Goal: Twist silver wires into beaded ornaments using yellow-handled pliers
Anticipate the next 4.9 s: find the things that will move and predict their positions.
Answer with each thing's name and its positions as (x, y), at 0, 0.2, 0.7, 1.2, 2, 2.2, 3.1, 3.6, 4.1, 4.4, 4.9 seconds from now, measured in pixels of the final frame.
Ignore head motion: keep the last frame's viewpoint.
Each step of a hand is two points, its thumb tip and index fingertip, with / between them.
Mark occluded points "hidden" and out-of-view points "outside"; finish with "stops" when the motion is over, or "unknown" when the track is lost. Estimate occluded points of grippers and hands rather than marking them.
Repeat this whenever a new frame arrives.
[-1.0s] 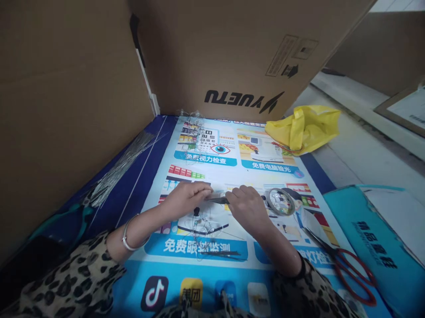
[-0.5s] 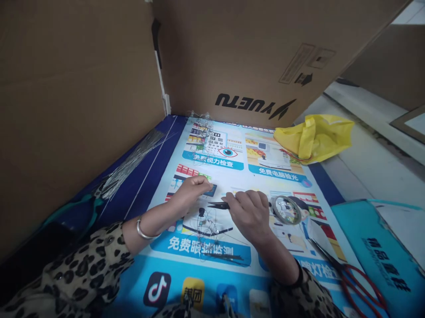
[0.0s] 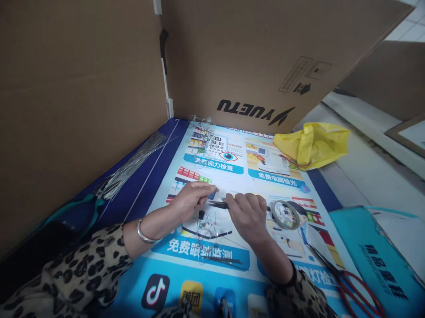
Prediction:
yellow-handled pliers: (224, 205) (227, 206) (227, 206) (227, 208) (225, 210) (225, 210) (240, 214) (239, 226) (238, 226) (237, 226) (232, 222)
beaded silver wire ornament: (206, 222) (209, 222) (208, 224) (207, 224) (209, 223) (209, 224) (214, 222) (213, 228) (214, 227) (214, 224) (211, 223)
left hand: (217, 187)/(216, 193) (217, 189)/(211, 196) (216, 192)/(212, 197) (217, 193)/(213, 198) (219, 200)/(215, 208) (220, 202)/(215, 209) (208, 236)/(212, 216) (208, 231)/(209, 231) (217, 221)/(215, 225) (216, 213)/(211, 219) (215, 209)/(208, 219)
right hand: (229, 201)/(228, 197) (231, 201)/(230, 196) (231, 202)/(229, 197) (230, 202)/(229, 198) (231, 210)/(230, 214) (231, 211)/(231, 214) (241, 216)/(239, 214) (243, 226)/(237, 221) (242, 226)/(236, 221) (243, 225)/(237, 220) (238, 220)/(236, 216)

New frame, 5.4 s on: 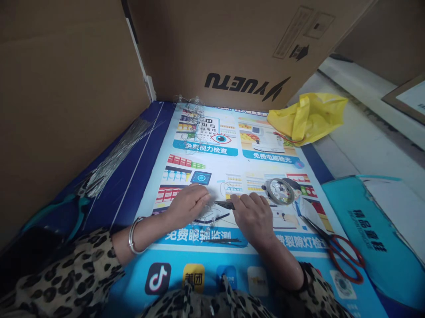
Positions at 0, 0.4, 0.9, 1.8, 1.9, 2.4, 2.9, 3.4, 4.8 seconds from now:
yellow-handled pliers: (229, 205) (229, 203) (228, 192) (229, 195) (228, 195) (228, 199) (226, 200) (229, 199) (230, 196)
left hand: (211, 195)/(204, 205) (209, 193)/(203, 204) (206, 183)/(203, 194) (205, 185)/(203, 195) (205, 186)/(204, 195) (205, 185)/(202, 195) (205, 186)/(200, 196) (206, 187)/(202, 195) (209, 191)/(208, 196)
right hand: (235, 201)/(232, 197) (235, 199)/(232, 196) (234, 188)/(233, 187) (235, 190)/(233, 190) (235, 191)/(233, 190) (234, 194)/(231, 195) (232, 195)/(231, 197) (234, 197)/(230, 195) (236, 196)/(232, 191)

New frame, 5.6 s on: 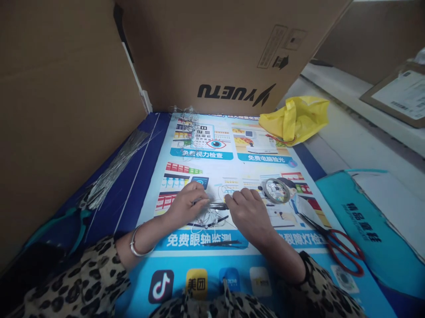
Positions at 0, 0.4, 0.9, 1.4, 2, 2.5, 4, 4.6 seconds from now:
yellow-handled pliers: (222, 206) (221, 204) (221, 202) (219, 202) (220, 203) (219, 201) (218, 198) (217, 198)

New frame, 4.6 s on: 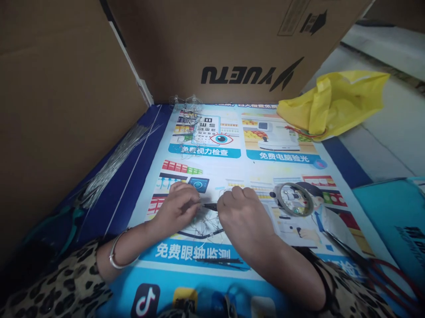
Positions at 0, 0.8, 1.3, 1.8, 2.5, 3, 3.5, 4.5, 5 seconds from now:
left hand: (199, 203)/(199, 206) (198, 203)/(199, 204) (193, 209)/(202, 214) (196, 205)/(202, 204) (197, 207)/(201, 204) (191, 218)/(193, 201) (195, 216)/(198, 213) (197, 211)/(201, 209) (194, 210)/(198, 212)
right hand: (229, 206)/(227, 211) (228, 209)/(227, 214) (224, 211)/(224, 214) (216, 205)/(211, 201) (206, 206)/(206, 208) (213, 207)/(208, 210) (213, 208)/(209, 210) (217, 207)/(214, 209) (219, 206)/(215, 208)

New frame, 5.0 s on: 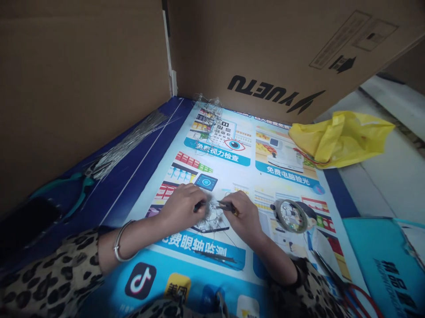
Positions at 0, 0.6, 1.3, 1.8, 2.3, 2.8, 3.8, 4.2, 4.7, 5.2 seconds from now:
yellow-handled pliers: (228, 207) (225, 209) (222, 194) (222, 195) (222, 195) (238, 203) (224, 208) (223, 209) stops
right hand: (225, 206)/(221, 207) (223, 208)/(216, 208) (214, 196)/(215, 196) (212, 198)/(215, 201) (212, 198)/(213, 202) (230, 208)/(227, 200) (222, 214)/(233, 209) (221, 215)/(233, 211) (221, 215)/(233, 213) (219, 216)/(230, 216)

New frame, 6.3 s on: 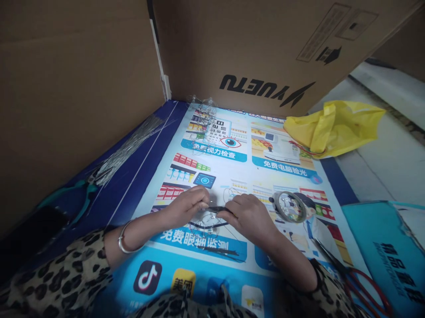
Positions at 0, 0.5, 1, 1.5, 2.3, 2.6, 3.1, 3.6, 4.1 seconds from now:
yellow-handled pliers: (220, 209) (220, 210) (222, 210) (226, 207) (224, 207) (223, 207) (222, 207) (221, 206) (236, 213)
right hand: (219, 214)/(230, 214) (219, 214)/(230, 216) (220, 215)/(232, 214) (223, 212)/(235, 211) (222, 212)/(235, 211) (221, 212)/(234, 212) (220, 212)/(232, 213) (220, 211)/(232, 212) (233, 216)/(242, 217)

